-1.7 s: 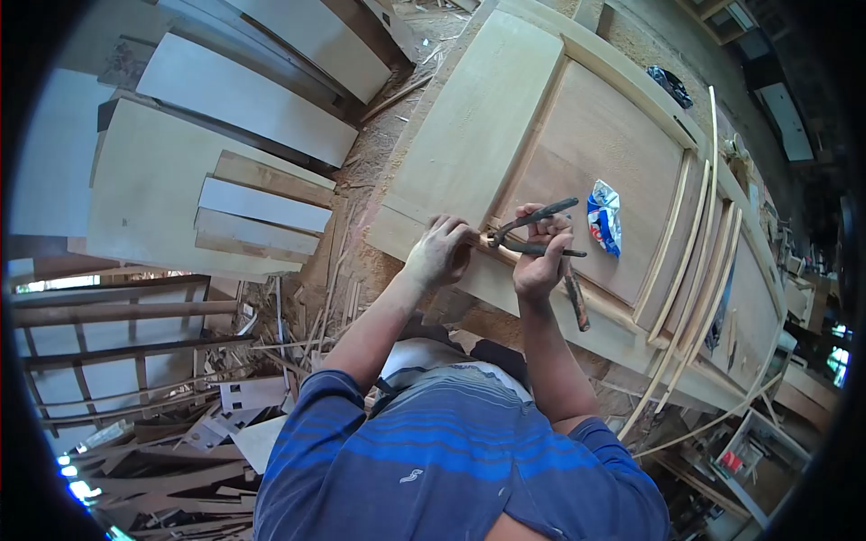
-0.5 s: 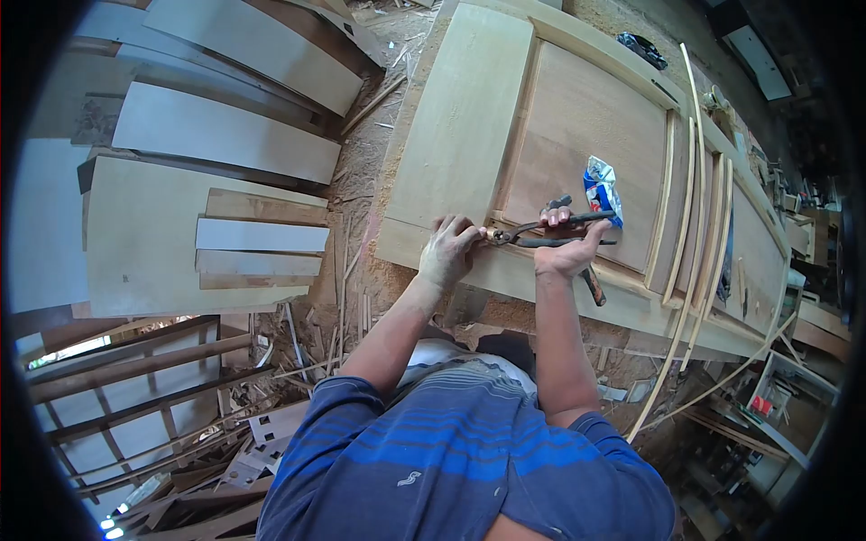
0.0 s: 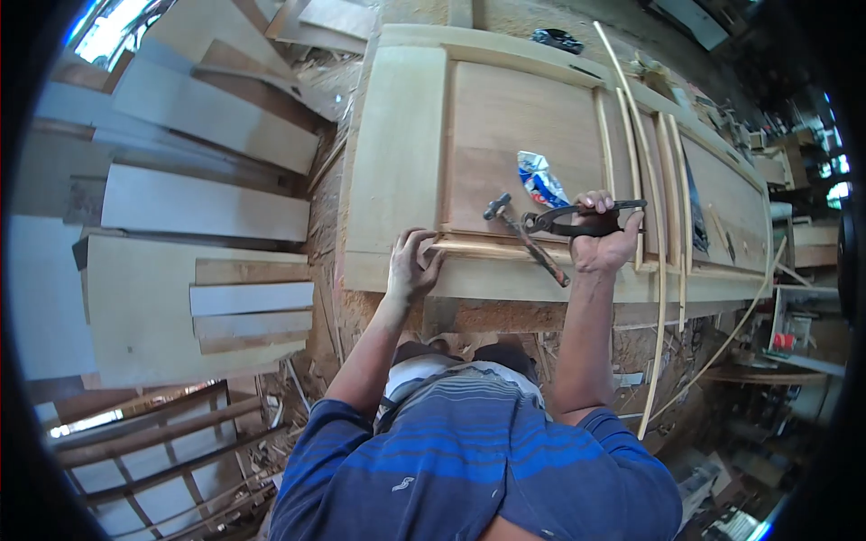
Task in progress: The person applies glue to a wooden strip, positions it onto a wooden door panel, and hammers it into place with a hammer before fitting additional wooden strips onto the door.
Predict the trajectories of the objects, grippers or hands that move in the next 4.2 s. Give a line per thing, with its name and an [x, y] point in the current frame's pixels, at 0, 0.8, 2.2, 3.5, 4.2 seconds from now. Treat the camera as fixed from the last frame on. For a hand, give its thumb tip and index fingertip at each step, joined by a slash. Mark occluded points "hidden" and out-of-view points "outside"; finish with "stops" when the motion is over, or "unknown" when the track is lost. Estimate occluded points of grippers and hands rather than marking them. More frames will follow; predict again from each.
black metal pincers: [575, 219] [591, 208] [590, 189] stops
hammer: [530, 245] [530, 245] [576, 273] [565, 272] [564, 275]
left hand: [445, 248]/[437, 236] [520, 271]/[518, 261] [516, 255]/[518, 238] [517, 256]/[518, 228] [515, 257]/[517, 230]
right hand: [648, 213]/[613, 206] [627, 181]/[611, 188] [574, 300]/[582, 270] [570, 303]/[572, 271] [569, 304]/[573, 272]

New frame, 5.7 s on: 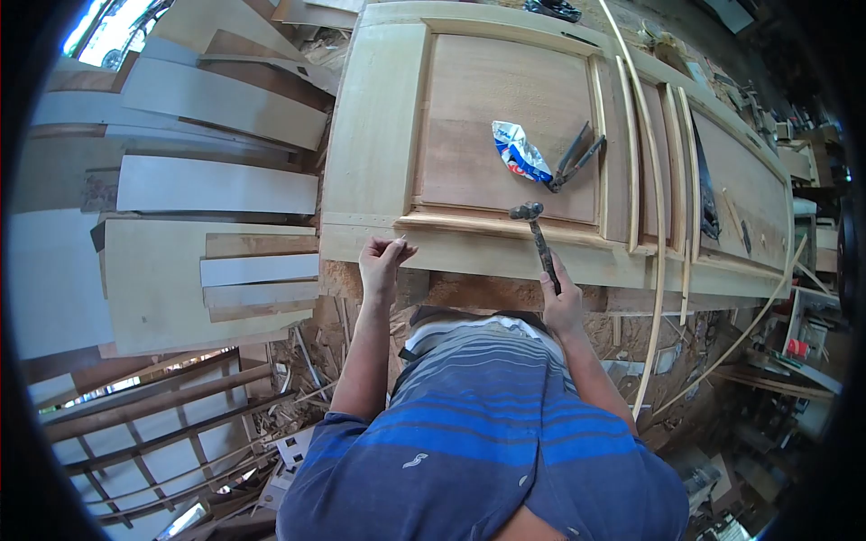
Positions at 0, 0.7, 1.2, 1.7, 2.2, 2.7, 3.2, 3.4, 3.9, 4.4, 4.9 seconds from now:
hammer: [540, 243] [528, 250] [528, 256] [519, 260] [485, 247] [452, 237] stops
left hand: [397, 238]/[393, 243] [409, 218]/[405, 210] [406, 230]/[404, 218] [421, 223]/[420, 216] [424, 225]/[418, 208] [422, 228]/[416, 204] [423, 228]/[417, 204] [422, 229]/[416, 202] [423, 230]/[419, 205] [423, 229]/[420, 210] [420, 228]/[421, 223]
right hand: [544, 273]/[552, 248] [533, 281]/[539, 257] [532, 287]/[539, 264] [523, 289]/[531, 264] [496, 278]/[500, 245] [472, 267]/[464, 234] stops

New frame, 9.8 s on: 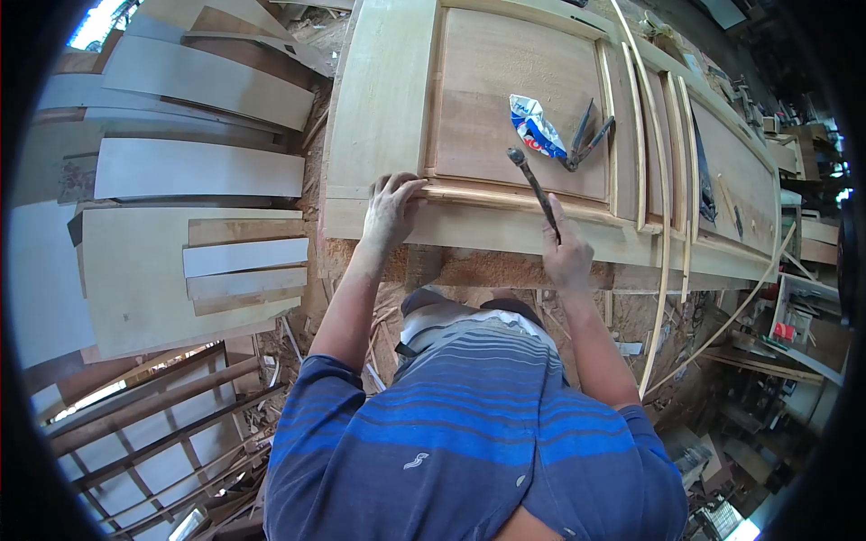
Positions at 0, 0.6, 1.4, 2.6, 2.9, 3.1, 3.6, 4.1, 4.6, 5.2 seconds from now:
hammer: [537, 191] [538, 179] [538, 173] [485, 200] [478, 209] [491, 205] [472, 212] [492, 219] [473, 219] [471, 223]
right hand: [547, 226]/[553, 194] [516, 204]/[517, 183] [539, 191]/[547, 170] [499, 244]/[499, 212] [496, 252]/[496, 219] [494, 248]/[500, 216] [490, 253]/[489, 219] [492, 260]/[493, 229] [494, 257]/[487, 229] [491, 258]/[482, 235]

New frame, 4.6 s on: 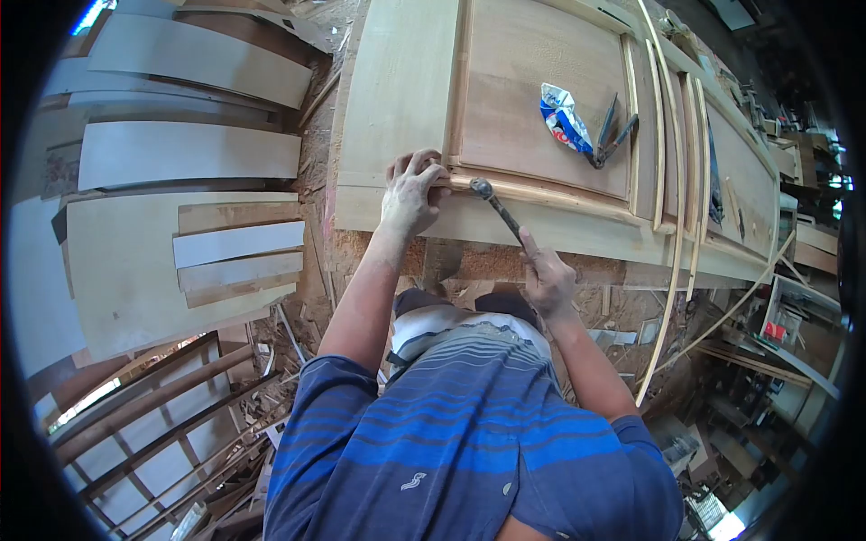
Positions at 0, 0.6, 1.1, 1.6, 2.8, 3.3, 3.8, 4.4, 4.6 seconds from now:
hammer: [505, 215] [504, 219] [502, 209] [595, 244] [660, 192] [657, 173] stops
long wooden molding strip: [681, 173] [681, 173] [681, 173] [681, 173] [681, 173] [681, 173] [675, 141] [695, 171] [695, 182]
left hand: [438, 194]/[443, 178] [440, 193]/[442, 177] [441, 194]/[445, 179] [467, 192]/[469, 182] [604, 215]/[607, 208] [622, 221]/[626, 211] [629, 224]/[631, 214] [626, 231]/[630, 216] [635, 267]/[638, 248]
right hand: [524, 256]/[522, 228] [521, 257]/[518, 235] [524, 250]/[518, 222] [594, 282]/[608, 259] [674, 222]/[681, 205] [679, 204]/[690, 188] [679, 223]/[685, 219] [677, 279]/[674, 285] [663, 308]/[662, 314]

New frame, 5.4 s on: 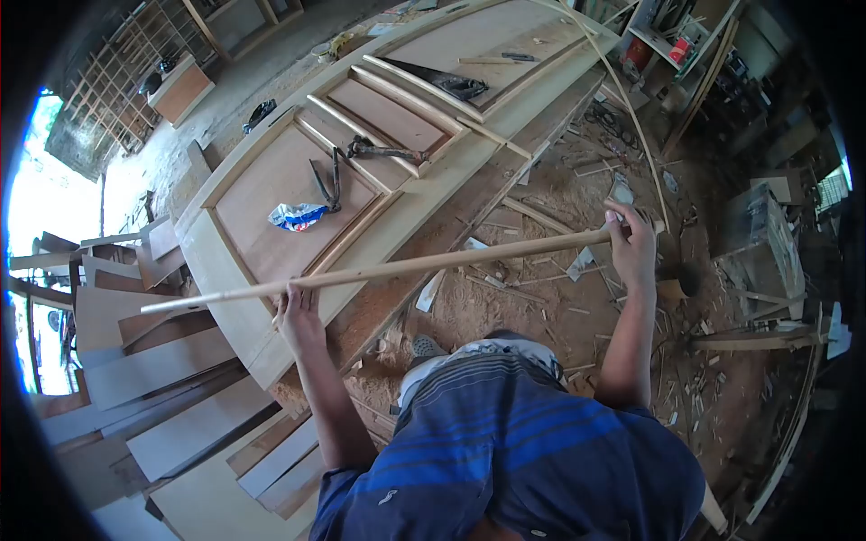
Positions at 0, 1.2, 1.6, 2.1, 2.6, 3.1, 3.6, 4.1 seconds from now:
long wooden molding strip: [406, 266] [497, 329] [462, 365] [442, 395] [391, 422] [346, 390] [275, 367] [231, 342]
left hand: [288, 289]/[289, 282] [369, 436]/[375, 434] [365, 461]/[360, 446] [373, 476]/[365, 464] [376, 479]/[374, 469] [359, 428]/[360, 418] [277, 411]/[273, 404] [190, 333]/[183, 330]
right hand: [607, 216]/[609, 204] [637, 192]/[623, 185] [627, 199]/[614, 193] [622, 212]/[613, 207] [606, 237]/[601, 240] [624, 250]/[621, 256] [571, 298]/[569, 304] [452, 421]/[467, 415]

